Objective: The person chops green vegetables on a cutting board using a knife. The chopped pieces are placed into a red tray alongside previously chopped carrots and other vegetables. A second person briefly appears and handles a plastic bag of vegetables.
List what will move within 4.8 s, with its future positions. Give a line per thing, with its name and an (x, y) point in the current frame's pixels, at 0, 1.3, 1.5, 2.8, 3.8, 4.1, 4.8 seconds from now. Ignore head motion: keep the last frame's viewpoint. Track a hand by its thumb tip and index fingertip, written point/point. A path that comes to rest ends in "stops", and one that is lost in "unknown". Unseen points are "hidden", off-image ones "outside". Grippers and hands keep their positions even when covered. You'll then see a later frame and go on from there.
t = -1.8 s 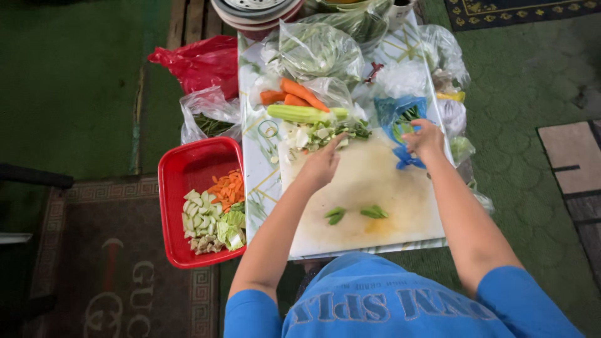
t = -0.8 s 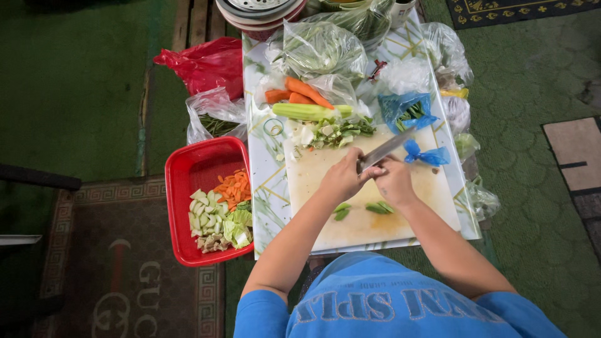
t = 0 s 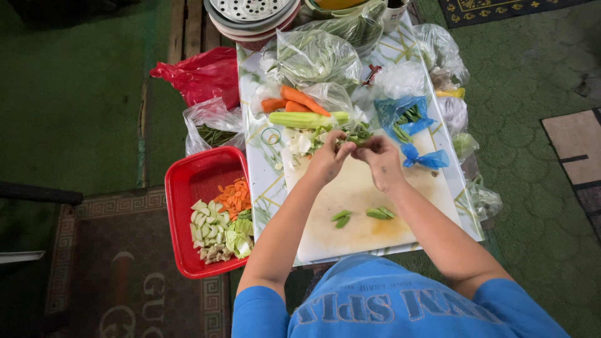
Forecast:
kitchen knife: (338, 144) (342, 143) (363, 145) (338, 145) (335, 131) (340, 131) (340, 131)
green pea pod: (362, 145) (386, 208) (386, 208) (386, 208) hidden hidden hidden
green pea pod: hidden (400, 124) (395, 136) (356, 145) (376, 205) stops
left hand: (355, 140)/(346, 138) (355, 147)/(345, 135) (373, 157)/(359, 128) (348, 147)/(346, 135) (343, 135)/(338, 130) (343, 138)/(336, 137) (345, 140)/(336, 133)
right hand: (354, 150)/(360, 143) (399, 130)/(402, 124) (390, 139)/(401, 136) (357, 146)/(358, 143) (379, 161)/(382, 162) (401, 113)/(401, 108) (400, 116)/(405, 111)

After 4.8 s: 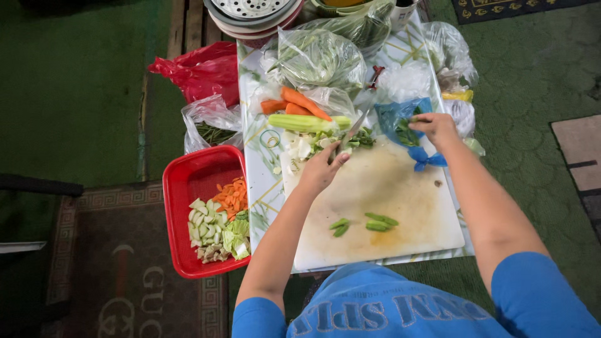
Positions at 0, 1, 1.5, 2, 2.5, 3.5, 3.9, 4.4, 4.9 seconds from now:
kitchen knife: (344, 141) (353, 157) (347, 157) (345, 141) (340, 136) (343, 149) (365, 166) (333, 135) (354, 151)
green pea pod: (411, 122) (366, 161) (364, 154) (373, 185) (382, 214) stops
green pea pod: hidden hidden hidden hidden hidden (383, 148) (375, 170) (371, 149) (365, 154)
left hand: (349, 152)/(340, 143) (374, 159)/(361, 149) (361, 157)/(356, 149) (343, 140)/(351, 153) (340, 145)/(337, 152) (352, 153)/(347, 144) (373, 179)/(363, 158) (340, 140)/(328, 141) (363, 152)/(356, 150)
right hand: (407, 124)/(412, 118) (361, 161)/(362, 160) (367, 156)/(375, 155) (365, 159)/(365, 159) (385, 171)/(383, 170) (378, 151)/(375, 144) (366, 172)/(368, 175) (379, 151)/(384, 148) (357, 154)/(364, 149)

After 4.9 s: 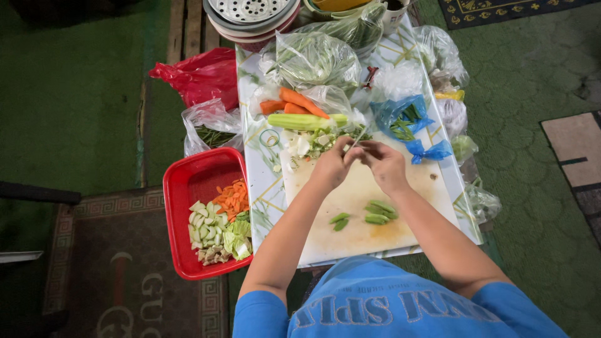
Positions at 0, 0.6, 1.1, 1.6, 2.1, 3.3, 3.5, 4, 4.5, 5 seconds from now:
kitchen knife: (352, 146) (331, 138) (335, 137) (342, 141) (377, 146) (350, 148) (335, 134) (333, 132) (329, 139) (331, 142)
green pea pod: (362, 147) (370, 203) (381, 200) (381, 200) (381, 200) (381, 200) (381, 200) hidden hidden hidden
green pea pod: hidden hidden hidden (398, 120) (384, 154) (359, 153) (375, 159) (378, 201) stops
left hand: (361, 146)/(354, 145) (338, 142)/(331, 144) (344, 139)/(337, 141) (355, 140)/(347, 134) (382, 157)/(373, 141) (357, 150)/(347, 148) (340, 139)/(336, 142) (332, 141)/(330, 145) (333, 139)/(331, 140) (341, 141)/(337, 141)
right hand: (355, 149)/(361, 144) (367, 207)/(365, 202) (397, 119)/(399, 116) (400, 122)/(400, 117) (382, 158)/(378, 154) (347, 151)/(351, 150) (356, 155)/(360, 153) (399, 113)/(399, 114) (403, 122)/(404, 119) (398, 148)/(404, 139)

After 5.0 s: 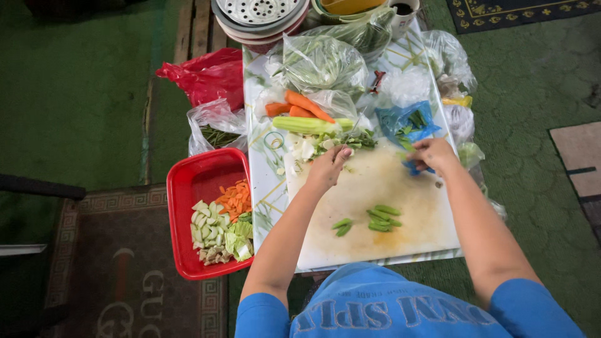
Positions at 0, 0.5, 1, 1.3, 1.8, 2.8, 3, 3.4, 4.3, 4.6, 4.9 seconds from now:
kitchen knife: (340, 148) (378, 165) (358, 163) (339, 157) (357, 163) (358, 169) (363, 171) (350, 169) (356, 144) (337, 141) (335, 151)
green pea pod: (408, 147) (393, 173) (373, 172) (378, 156) (366, 167) (371, 208) (371, 208) (371, 208) (371, 208) hidden hidden
green pea pod: hidden hidden hidden hidden hidden (376, 166) (372, 168) (358, 176) (364, 158) (369, 202) (371, 205)
left hand: (350, 148)/(346, 147) (387, 176)/(376, 144) (376, 166)/(364, 162) (350, 154)/(346, 144) (364, 166)/(355, 163) (368, 179)/(354, 156) (370, 185)/(357, 156) (367, 169)/(352, 165) (353, 150)/(359, 155) (337, 148)/(336, 150) (340, 152)/(335, 155)
right hand: (407, 155)/(414, 146) (382, 173)/(381, 168) (363, 176)/(362, 178) (377, 156)/(387, 151) (354, 167)/(360, 163) (367, 168)/(371, 171) (356, 176)/(362, 178) (348, 177)/(349, 181) (355, 160)/(361, 155) (369, 202)/(367, 201) (409, 128)/(407, 127)

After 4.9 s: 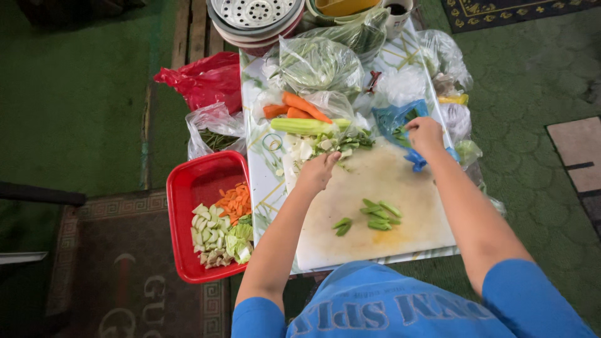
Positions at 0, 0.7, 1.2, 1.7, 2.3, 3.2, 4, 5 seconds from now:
kitchen knife: (333, 150) (338, 151) (372, 153) (339, 146) (345, 140) (353, 144) (331, 143) (369, 159)
green pea pod: (401, 131) (398, 132) (380, 139) (359, 148) (354, 145) (355, 149) (372, 203) hidden
green pea pod: hidden hidden hidden hidden hidden hidden (394, 134) (379, 140)
left hand: (338, 151)/(334, 155) (352, 156)/(346, 144) (375, 167)/(362, 150) (353, 140)/(346, 144) (344, 150)/(342, 140) (360, 149)/(347, 145) (342, 139)/(331, 138) (375, 172)/(365, 152)
right hand: (406, 126)/(405, 125) (392, 132)/(393, 123) (361, 165)/(370, 165) (356, 150)/(355, 147) (355, 149)/(372, 141) (345, 150)/(348, 153) (397, 133)/(396, 128) (367, 163)/(375, 169)

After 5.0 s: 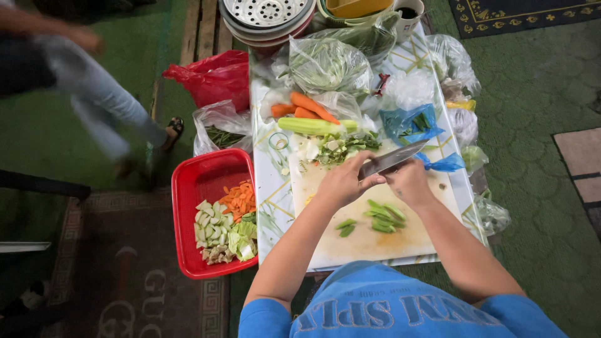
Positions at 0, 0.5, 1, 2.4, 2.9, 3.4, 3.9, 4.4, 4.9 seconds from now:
kitchen knife: (378, 164) (339, 152) (363, 154) (343, 142) (348, 144) (346, 145) (349, 147) (373, 156) (381, 156)
green pea pod: (388, 145) (378, 148) (370, 159) hidden hidden hidden hidden hidden hidden
green pea pod: hidden hidden hidden hidden hidden hidden (408, 128) (398, 154) (387, 169)
left hand: (384, 178)/(375, 157) (355, 151)/(348, 138) (370, 159)/(360, 156) (344, 148)/(338, 146) (349, 154)/(342, 151) (348, 154)/(341, 150) (357, 155)/(349, 150) (387, 170)/(375, 146) (390, 170)/(374, 157)
right hand: (376, 168)/(384, 174) (381, 151)/(388, 150) (361, 157)/(363, 153) (364, 200)/(362, 191) (393, 136)/(397, 125) (401, 123)/(402, 123) (413, 128)/(414, 123) (389, 146)/(392, 152) (376, 166)/(381, 168)

